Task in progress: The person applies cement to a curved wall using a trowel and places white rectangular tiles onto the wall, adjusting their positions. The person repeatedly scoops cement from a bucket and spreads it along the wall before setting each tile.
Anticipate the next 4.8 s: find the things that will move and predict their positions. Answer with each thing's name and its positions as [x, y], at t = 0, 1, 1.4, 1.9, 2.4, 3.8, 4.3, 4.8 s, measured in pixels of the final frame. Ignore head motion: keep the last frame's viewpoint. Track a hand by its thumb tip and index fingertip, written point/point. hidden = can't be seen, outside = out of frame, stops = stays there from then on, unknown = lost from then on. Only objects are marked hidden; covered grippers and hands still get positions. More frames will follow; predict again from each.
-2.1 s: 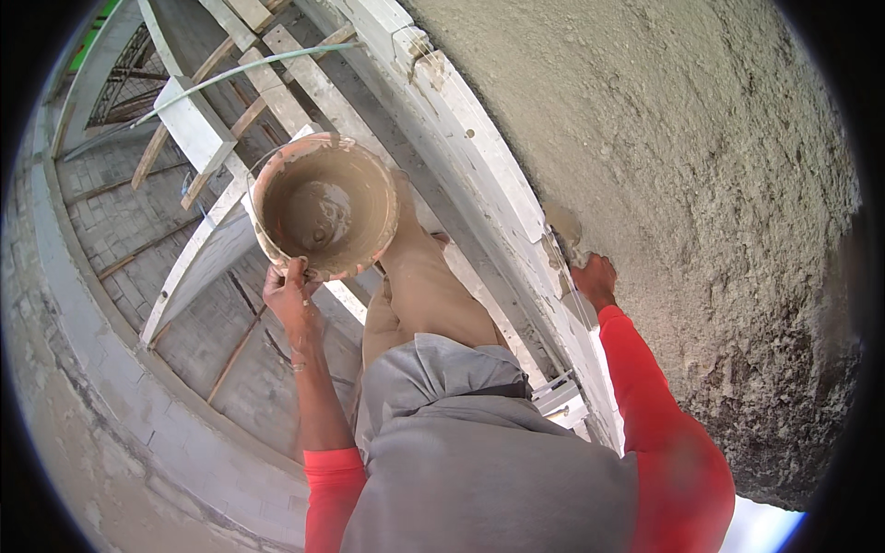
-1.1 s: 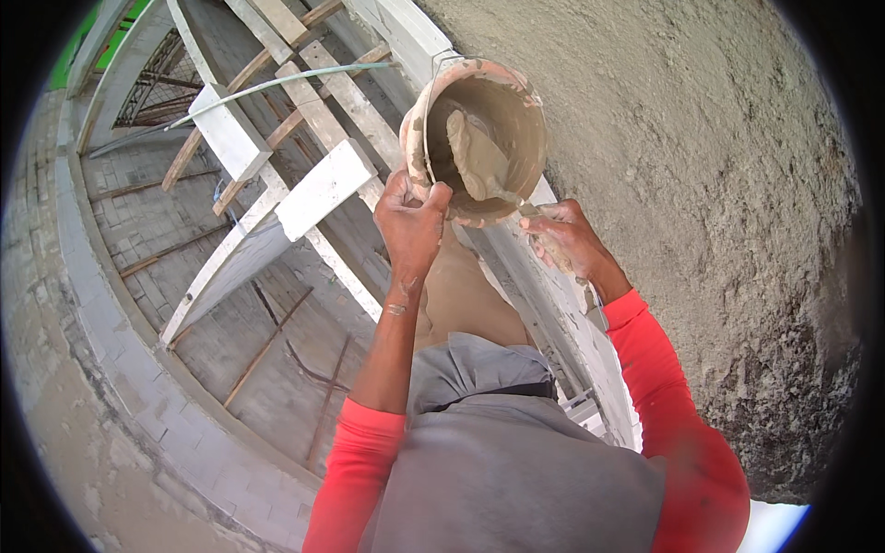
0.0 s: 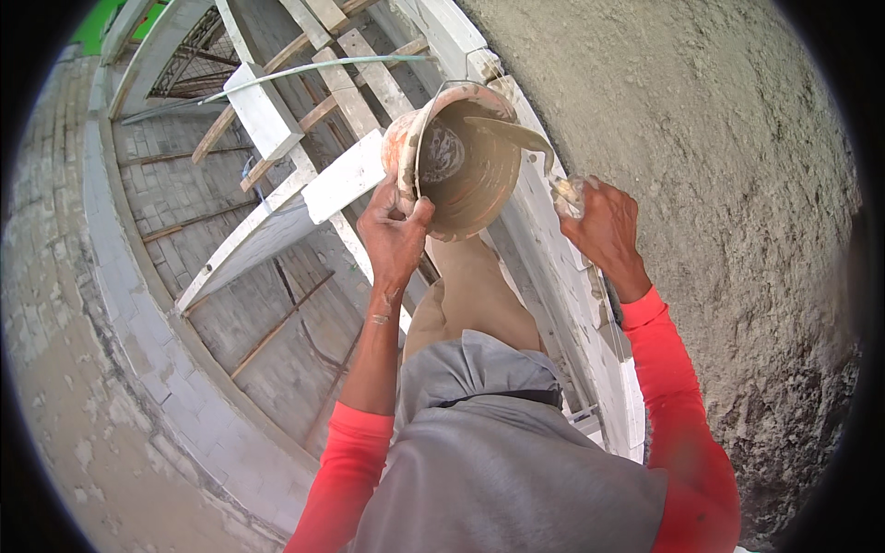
orange cement-stained bucket: [454, 160] [385, 170] [333, 238] [397, 188] [450, 104] [356, 230] [389, 174] [427, 137]
pointed masonry trowel: [532, 148] [598, 186] [591, 229] [592, 173] [475, 143] [543, 116] [571, 182] [489, 108]
left hand: [423, 205]/[414, 182] [351, 217]/[351, 214] [312, 284]/[309, 283] [370, 229]/[367, 230] [430, 146]/[414, 118] [337, 272]/[336, 275] [360, 212]/[359, 216] [403, 178]/[388, 149]
right hand: [574, 210]/[581, 201] [608, 225]/[614, 237] [594, 263]/[611, 260] [592, 210]/[602, 211] [499, 164]/[510, 155] [551, 149]/[565, 151] [580, 217]/[588, 213] [521, 155]/[527, 138]

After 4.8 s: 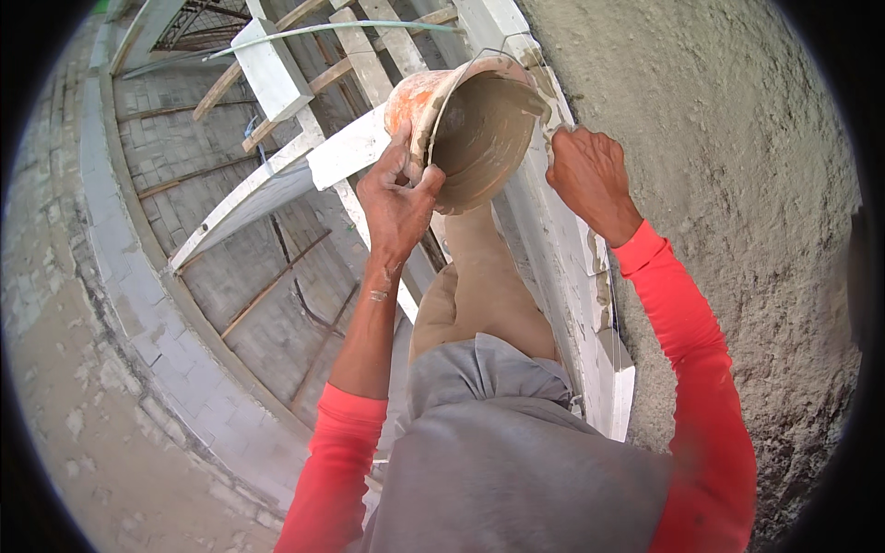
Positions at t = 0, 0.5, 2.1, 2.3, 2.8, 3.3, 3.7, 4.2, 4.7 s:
orange cement-stained bucket: [463, 133] [486, 139] [345, 278] [309, 301] [348, 354] [439, 388] [489, 376] [501, 328] [508, 317]
pointed masonry trowel: [532, 108] [498, 175] [361, 239] [336, 243] [387, 309] [431, 354] [476, 390] [576, 341] [600, 357]
left hand: [432, 177]/[417, 139] [449, 189]/[446, 185] [361, 315]/[354, 307] [345, 320]/[330, 310] [403, 349]/[398, 345] [479, 359]/[476, 357] [514, 342]/[513, 338] [505, 294]/[504, 289] [503, 287]/[503, 282]
right hand: [559, 165]/[568, 147] [535, 210]/[539, 221] [413, 232]/[410, 227] [368, 245]/[364, 238] [398, 298]/[398, 274] [422, 334]/[410, 322] [456, 375]/[442, 374] [549, 347]/[547, 350] [583, 374]/[574, 370]

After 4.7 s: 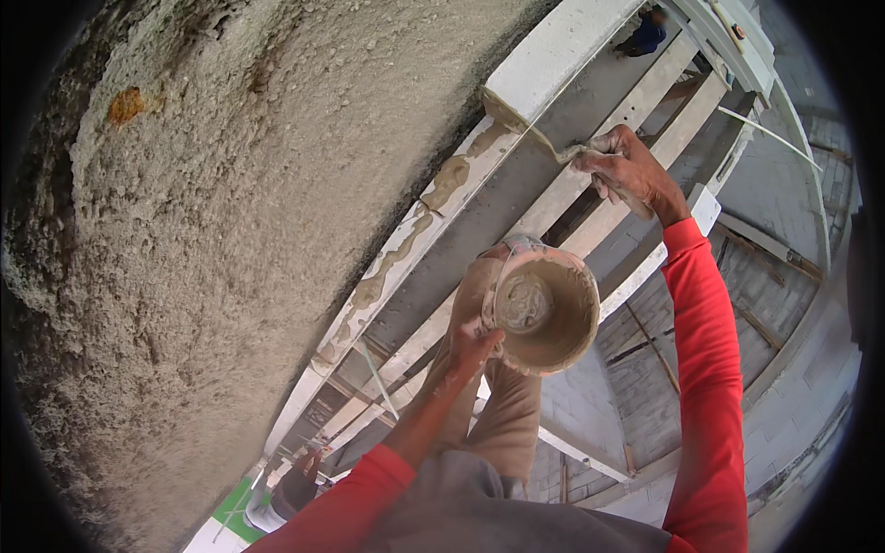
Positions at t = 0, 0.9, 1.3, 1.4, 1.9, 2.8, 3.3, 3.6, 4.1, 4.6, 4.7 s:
orange cement-stained bucket: [539, 310] [543, 279] [591, 230] [589, 222] [582, 219] stops
pointed masonry trowel: [532, 134] [612, 224] [585, 261] [585, 243] [572, 229] stops
white rectangular block: [489, 381] [489, 381] [489, 381] [489, 381] [489, 381] [486, 378] [479, 376] [464, 390] [461, 393] [495, 390] [503, 390]
left hand: [502, 332]/[504, 319] [506, 293]/[507, 284] [559, 229]/[555, 224] [556, 222]/[550, 215] [436, 246]/[437, 245] [387, 234]/[380, 235] [389, 235]/[378, 236] [396, 234]/[384, 235] [402, 237]/[387, 236] [382, 259]/[371, 252] [382, 261]/[376, 250]
right hand: [575, 161]/[582, 165] [626, 256]/[632, 270] [574, 285]/[580, 290] [572, 265]/[577, 269] [523, 333]/[518, 333] [472, 358]/[483, 358] [483, 359]/[492, 383] [474, 385]/[472, 399] [461, 396]/[459, 397] [485, 415]/[495, 420] [490, 422]/[504, 425]

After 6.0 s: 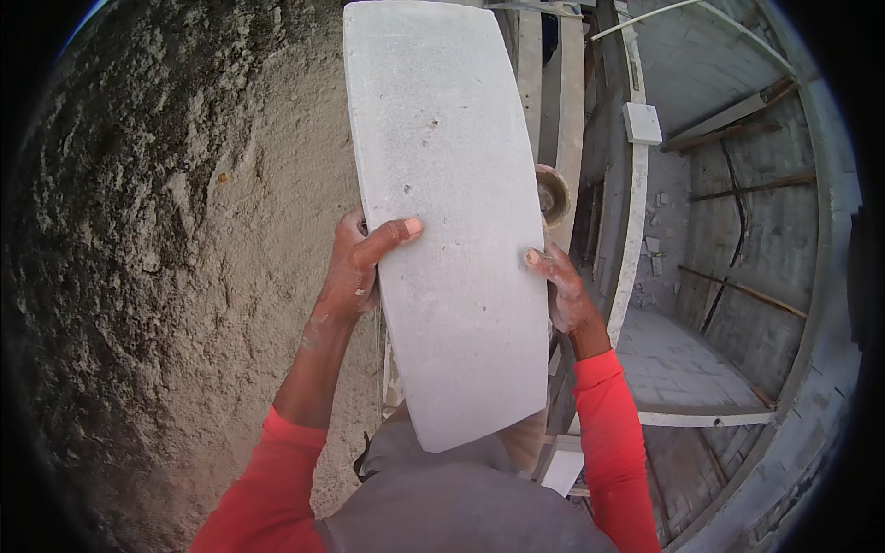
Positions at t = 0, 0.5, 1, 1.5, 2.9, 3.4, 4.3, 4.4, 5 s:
white rectangular block: [449, 221] [286, 238] [348, 278] [375, 288] [392, 286] [393, 260] [389, 255] [387, 255] [382, 258]
left hand: [413, 228]/[398, 206] [285, 257]/[255, 239] [353, 298]/[312, 283] [378, 305]/[341, 292] [395, 299]/[362, 288] [398, 272]/[365, 262] stops
right hand: [539, 259]/[526, 237] [637, 367]/[639, 369] [658, 420]/[662, 420] [659, 443]/[665, 441] [632, 453]/[635, 452] [631, 458]/[632, 456] [635, 461]/[637, 462] [634, 459]/[636, 459] [471, 254]/[463, 263]

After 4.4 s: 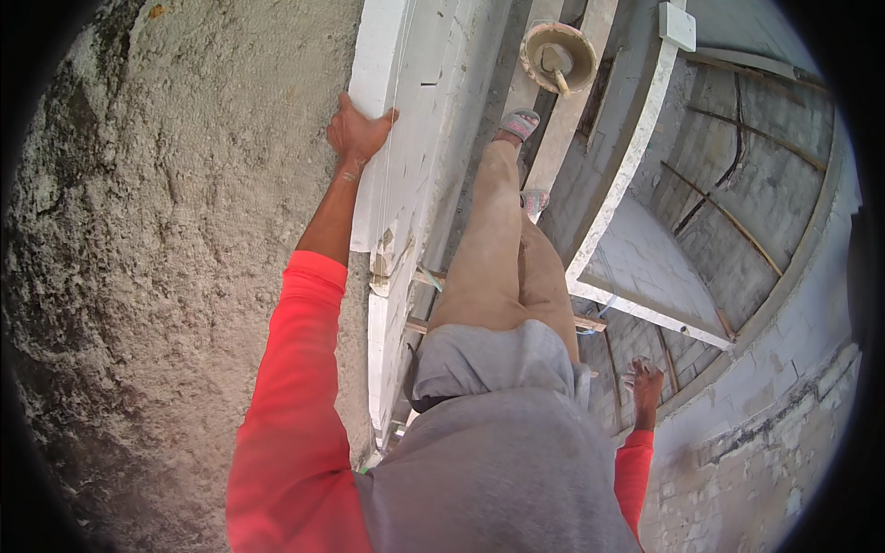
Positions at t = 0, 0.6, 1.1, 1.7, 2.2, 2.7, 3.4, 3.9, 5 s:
white rectangular block: [386, 100] [375, 109] [383, 105] [392, 125] [394, 126] [386, 115] [362, 111] [371, 106] [388, 111]
left hand: [395, 115]/[349, 103] [393, 118]/[347, 105] [396, 116]/[357, 107] [376, 141]/[357, 137] [382, 139]/[358, 137] [370, 138]/[355, 135] [358, 70]/[348, 80] [363, 74]/[357, 82] [384, 64]/[369, 77]
right hand: [636, 359]/[635, 358] [495, 106]/[482, 114] [435, 65]/[433, 72] [475, 143]/[473, 149] [425, 141]/[423, 148] [512, 175]/[507, 185] [493, 108]/[484, 118] [439, 4]/[432, 16] [427, 127]/[425, 132]

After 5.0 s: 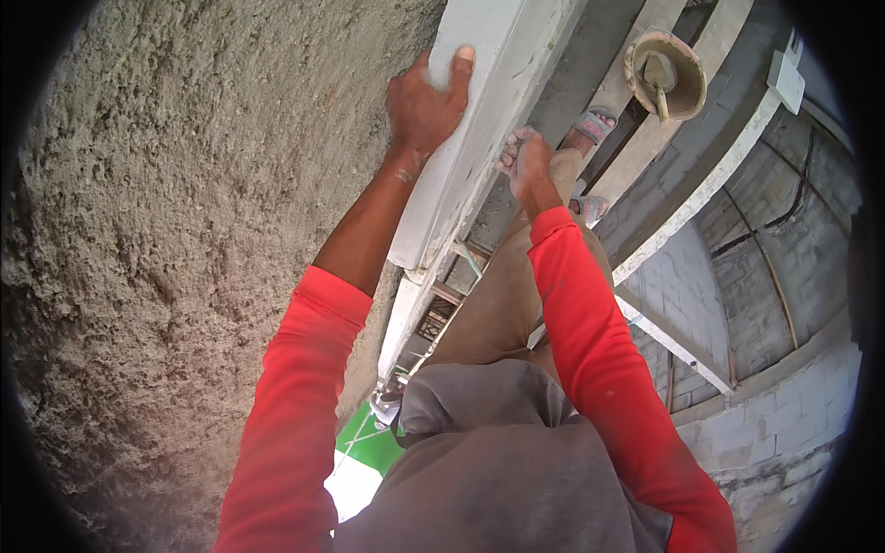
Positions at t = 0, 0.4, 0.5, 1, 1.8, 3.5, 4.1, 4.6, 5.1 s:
orange cement-stained bucket: [664, 76] [664, 76] [664, 76] [664, 77] [698, 262] [689, 370] [674, 407] [659, 424] [610, 418]
pointed masonry trowel: [660, 86] [660, 86] [660, 86] [660, 86] [672, 231] [688, 373] [633, 429] [640, 435] [611, 432]
white rectangular block: [463, 104] [433, 96] [419, 97] [404, 87] stops
left hand: [474, 55]/[447, 60] [450, 58]/[432, 56] [439, 62]/[425, 66] [390, 77]/[384, 105] [433, 42]/[398, 55] [706, 413]/[717, 396] [693, 448]/[700, 438] [654, 480]/[663, 470] [606, 466]/[619, 467]
right hand: [507, 129]/[503, 135] [602, 142]/[595, 151] [630, 140]/[630, 151] [618, 42]/[630, 54] [686, 273]/[678, 271] [648, 408]/[637, 385] [573, 437]/[578, 444] [616, 448]/[611, 440] [572, 435]/[571, 433]

